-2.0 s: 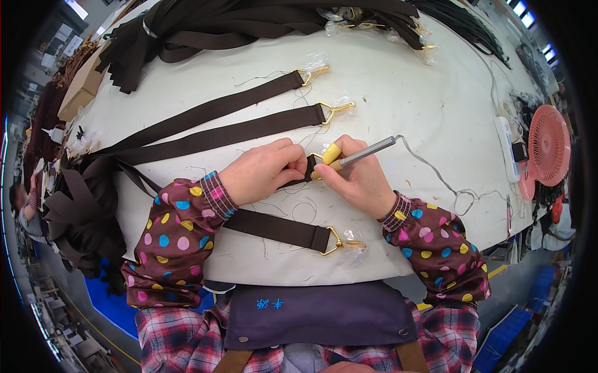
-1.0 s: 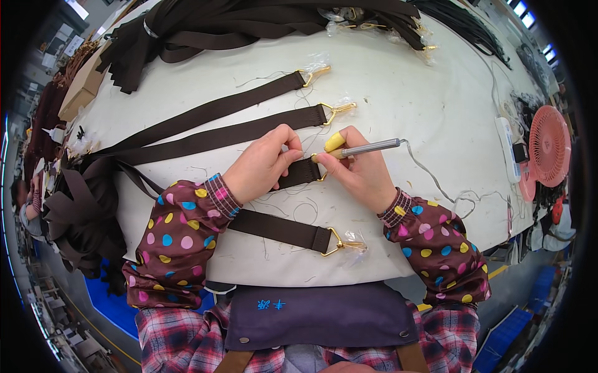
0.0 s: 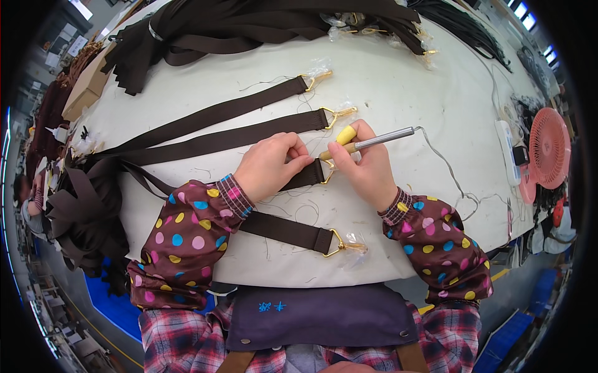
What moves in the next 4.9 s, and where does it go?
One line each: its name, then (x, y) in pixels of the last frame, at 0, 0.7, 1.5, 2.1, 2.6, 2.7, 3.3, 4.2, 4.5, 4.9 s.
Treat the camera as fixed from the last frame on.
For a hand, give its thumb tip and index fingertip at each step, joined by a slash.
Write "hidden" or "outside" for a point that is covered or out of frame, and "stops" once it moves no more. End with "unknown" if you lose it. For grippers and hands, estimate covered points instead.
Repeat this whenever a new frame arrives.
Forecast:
soldering iron with grey handle: (368, 143) (356, 150) (384, 156) (372, 164) (370, 165) (369, 165) (366, 166) (377, 163) stops
dark brown strap with gold clasp: (298, 179) (297, 179) (302, 169) (315, 169) (314, 172) (314, 172) (313, 172) (303, 179) stops
left hand: (307, 159)/(299, 154) (306, 158)/(298, 156) (299, 179)/(290, 161) (308, 186)/(303, 173) (310, 169)/(301, 166) (310, 169)/(301, 165) (311, 169)/(301, 164) (318, 176)/(316, 169) stops
right hand: (329, 148)/(341, 147) (319, 156)/(332, 153) (340, 155)/(353, 150) (333, 169)/(343, 163) (328, 171)/(341, 165) (327, 171)/(341, 166) (329, 173)/(339, 165) (334, 169)/(348, 166) stops

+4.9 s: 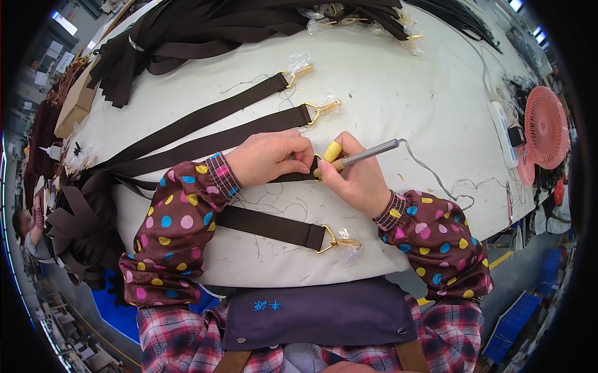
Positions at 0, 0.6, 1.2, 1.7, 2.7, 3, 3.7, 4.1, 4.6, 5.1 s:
soldering iron with grey handle: (360, 156) (363, 155) (356, 151) (353, 151) (358, 149) (357, 149) (372, 118) (359, 159) (357, 156) (358, 153)
dark brown strap with gold clasp: (289, 177) (288, 175) (287, 173) (286, 172) (288, 172) (287, 172) (262, 200) stops
dark brown strap with gold clasp: (220, 140) (220, 140) (220, 140) (220, 140) (220, 140) (220, 140) (279, 121) (288, 161) (296, 153) (280, 155)
dark brown strap with gold clasp: (206, 115) (206, 115) (206, 115) (206, 115) (206, 115) (206, 115) (206, 115) (204, 146) stops
left hand: (306, 171)/(303, 165) (305, 167)/(303, 162) (303, 151)/(296, 149) (303, 151)/(297, 148) (300, 155)/(295, 149) (300, 154)/(296, 148) (282, 131)/(277, 114) (299, 175)/(294, 151) (298, 183)/(291, 178) (279, 167)/(275, 149)
right hand: (318, 166)/(333, 160) (320, 163)/(334, 158) (316, 155)/(329, 151) (314, 155)/(328, 151) (318, 152)/(333, 150) (319, 152)/(333, 149) (334, 110)/(337, 101) (334, 157)/(340, 141) (333, 152)/(338, 137) (337, 146)/(340, 132)

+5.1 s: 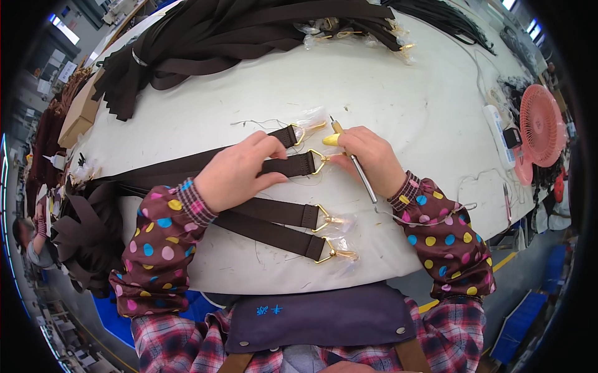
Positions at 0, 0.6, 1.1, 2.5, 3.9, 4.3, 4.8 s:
soldering iron with grey handle: (356, 163) (355, 149) (353, 151) (352, 150) (351, 153) (344, 174) (344, 169)
dark brown strap with gold clasp: (281, 167) (300, 166) (301, 165) (291, 168) (295, 168) (283, 165) (287, 159)
left hand: (281, 179)/(277, 161) (297, 177)/(291, 171) (297, 175)/(291, 169) (293, 179)/(291, 169) (289, 180)/(288, 164) (287, 172)/(284, 154) (290, 167)/(300, 162)
right hand: (336, 157)/(338, 144) (316, 162)/(329, 157) (315, 163)/(329, 157) (312, 161)/(327, 156) (315, 163)/(325, 157) (323, 170)/(324, 155) (322, 160)/(322, 148)

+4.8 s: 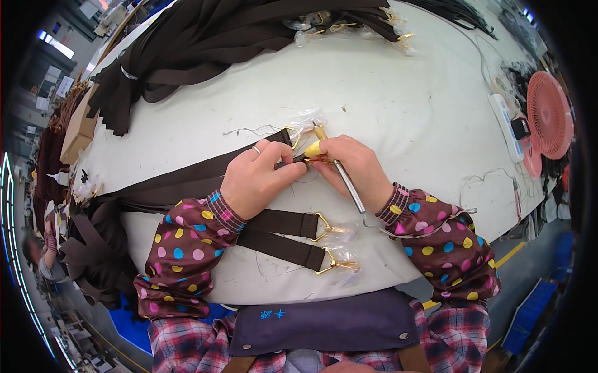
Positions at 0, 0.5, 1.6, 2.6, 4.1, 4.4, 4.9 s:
soldering iron with grey handle: (342, 173) (340, 174) (335, 180) (331, 193) (339, 206) (340, 175) (336, 161)
dark brown strap with gold clasp: (284, 164) (291, 163) (280, 172) (276, 170) (278, 182) (278, 165) (279, 167)
left hand: (287, 173)/(296, 168) (281, 188)/(283, 185) (282, 184)/(288, 181) (277, 185)/(275, 176) (282, 194)/(277, 174) (273, 170)/(271, 164) (275, 169)/(279, 163)
right hand: (319, 164)/(318, 153) (319, 163)/(318, 154) (316, 171)/(318, 162) (304, 186)/(308, 177) (325, 196)/(319, 194) (320, 170)/(319, 158) (304, 162)/(308, 139)

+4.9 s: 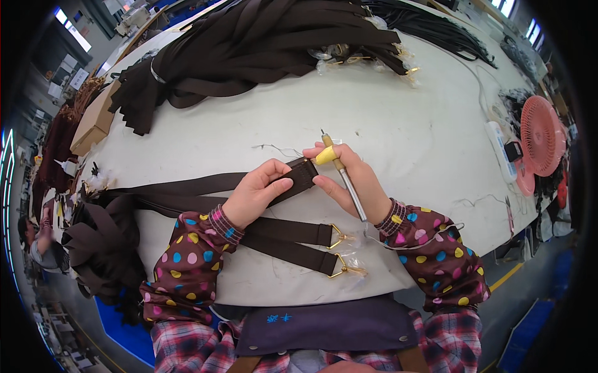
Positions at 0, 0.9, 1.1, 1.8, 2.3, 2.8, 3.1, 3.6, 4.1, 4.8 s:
soldering iron with grey handle: (345, 177) (349, 191) (349, 191) (341, 196) (342, 196) (337, 200) (336, 201) (335, 203) (333, 203) (339, 198)
dark brown strap with gold clasp: (294, 180) (303, 192) (303, 191) (295, 187) (279, 179) (280, 182) (280, 182) (282, 184) (284, 187) (282, 182)
left hand: (289, 182)/(292, 178) (300, 206)/(300, 199) (300, 206)/(299, 201) (287, 174)/(283, 169) (297, 203)/(299, 199) (293, 202)/(295, 201) (293, 205)/(289, 203) (289, 207)/(288, 206) (288, 213)/(290, 210) (297, 203)/(293, 202)
right hand: (317, 177)/(322, 157) (322, 187)/(334, 171) (322, 187)/(333, 171) (313, 204)/(321, 179) (309, 203)/(321, 177) (306, 208)/(320, 184) (305, 209)/(316, 183) (305, 211)/(314, 182) (306, 212)/(317, 182) (310, 205)/(319, 179)

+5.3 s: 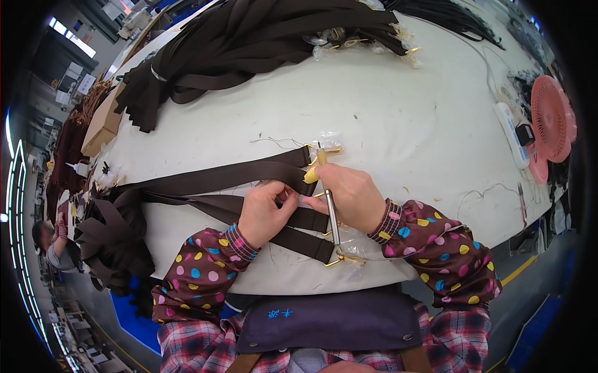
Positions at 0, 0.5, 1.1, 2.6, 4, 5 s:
soldering iron with grey handle: (329, 198) (342, 189) (352, 184) (361, 171) (360, 166) (359, 165)
dark brown strap with gold clasp: (283, 173) (286, 183) (294, 194) (306, 192) stops
left hand: (295, 195)/(289, 195) (290, 212)/(286, 208) (281, 207)/(277, 189) (305, 195)/(300, 188) (303, 174)/(298, 172) (305, 185)/(302, 175)
right hand: (308, 200)/(315, 177) (321, 198)/(322, 175) (334, 185)/(334, 170) (324, 186)/(334, 179) (324, 175)/(335, 169) (322, 175)/(334, 168)

